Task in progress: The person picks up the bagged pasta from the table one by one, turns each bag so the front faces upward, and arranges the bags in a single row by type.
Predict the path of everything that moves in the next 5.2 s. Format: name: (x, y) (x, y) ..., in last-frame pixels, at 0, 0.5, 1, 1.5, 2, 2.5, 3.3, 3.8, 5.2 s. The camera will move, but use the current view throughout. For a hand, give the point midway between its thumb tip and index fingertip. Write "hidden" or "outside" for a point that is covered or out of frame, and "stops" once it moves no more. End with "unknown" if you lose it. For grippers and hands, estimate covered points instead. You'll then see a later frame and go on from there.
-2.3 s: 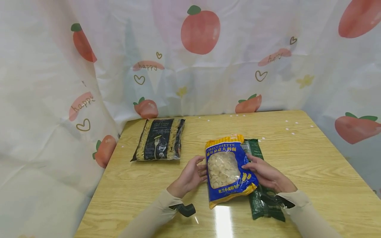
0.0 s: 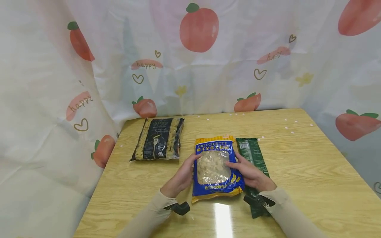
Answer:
blue and yellow orecchiette pasta bag: (216, 167) (211, 153) (206, 142) (203, 139) stops
left hand: (206, 153) (205, 140) (204, 130) (202, 125) (201, 125) (198, 124) (198, 125) (200, 126) (194, 130)
right hand: (233, 154) (227, 141) (220, 133) (216, 130) (213, 129) (218, 127) (220, 129) stops

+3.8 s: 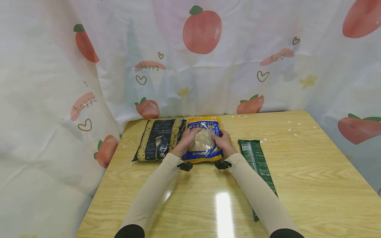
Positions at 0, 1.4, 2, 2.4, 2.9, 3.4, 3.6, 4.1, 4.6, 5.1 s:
left hand: (202, 128) (196, 131) (200, 136) (204, 142) (210, 146) (213, 149) (213, 150) (214, 151) (221, 158) (230, 166)
right hand: (222, 131) (224, 132) (227, 135) (231, 141) (227, 158) (229, 164) (230, 164) (229, 162) (243, 156) (262, 159)

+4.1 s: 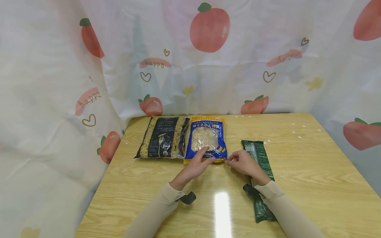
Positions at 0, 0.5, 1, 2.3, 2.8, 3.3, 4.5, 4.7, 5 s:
left hand: (218, 151) (225, 158) (233, 167) (249, 176) (253, 178) (254, 177) (253, 174) (256, 174) (257, 172)
right hand: (232, 162) (246, 157) (266, 160) (272, 165) (272, 166) (272, 167) (270, 168) stops

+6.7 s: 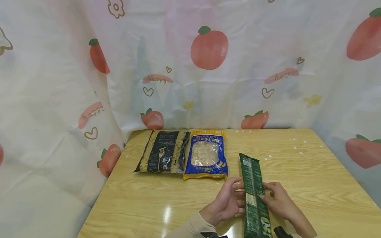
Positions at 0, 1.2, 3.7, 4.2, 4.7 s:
long green Olivoila spaghetti pack: (255, 194) (262, 189) (263, 186) (260, 180) (256, 176)
left hand: (252, 181) (267, 186) (264, 198) (261, 187) (257, 177)
right hand: (267, 188) (266, 178) (276, 180) (268, 173) unknown

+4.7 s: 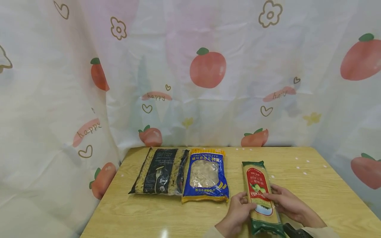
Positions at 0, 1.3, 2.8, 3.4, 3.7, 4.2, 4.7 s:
long green Olivoila spaghetti pack: (260, 196) (250, 180) (250, 179) (263, 185) (266, 187) (272, 184) (269, 184)
left hand: (260, 198) (256, 184) (257, 183) (280, 200) (298, 215) (283, 208) (259, 182)

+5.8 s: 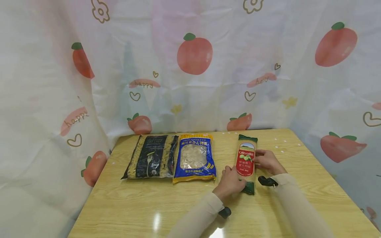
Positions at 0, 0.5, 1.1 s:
long green Olivoila spaghetti pack: (246, 161) (239, 160) (237, 159)
right hand: (260, 154) (251, 152) (248, 152)

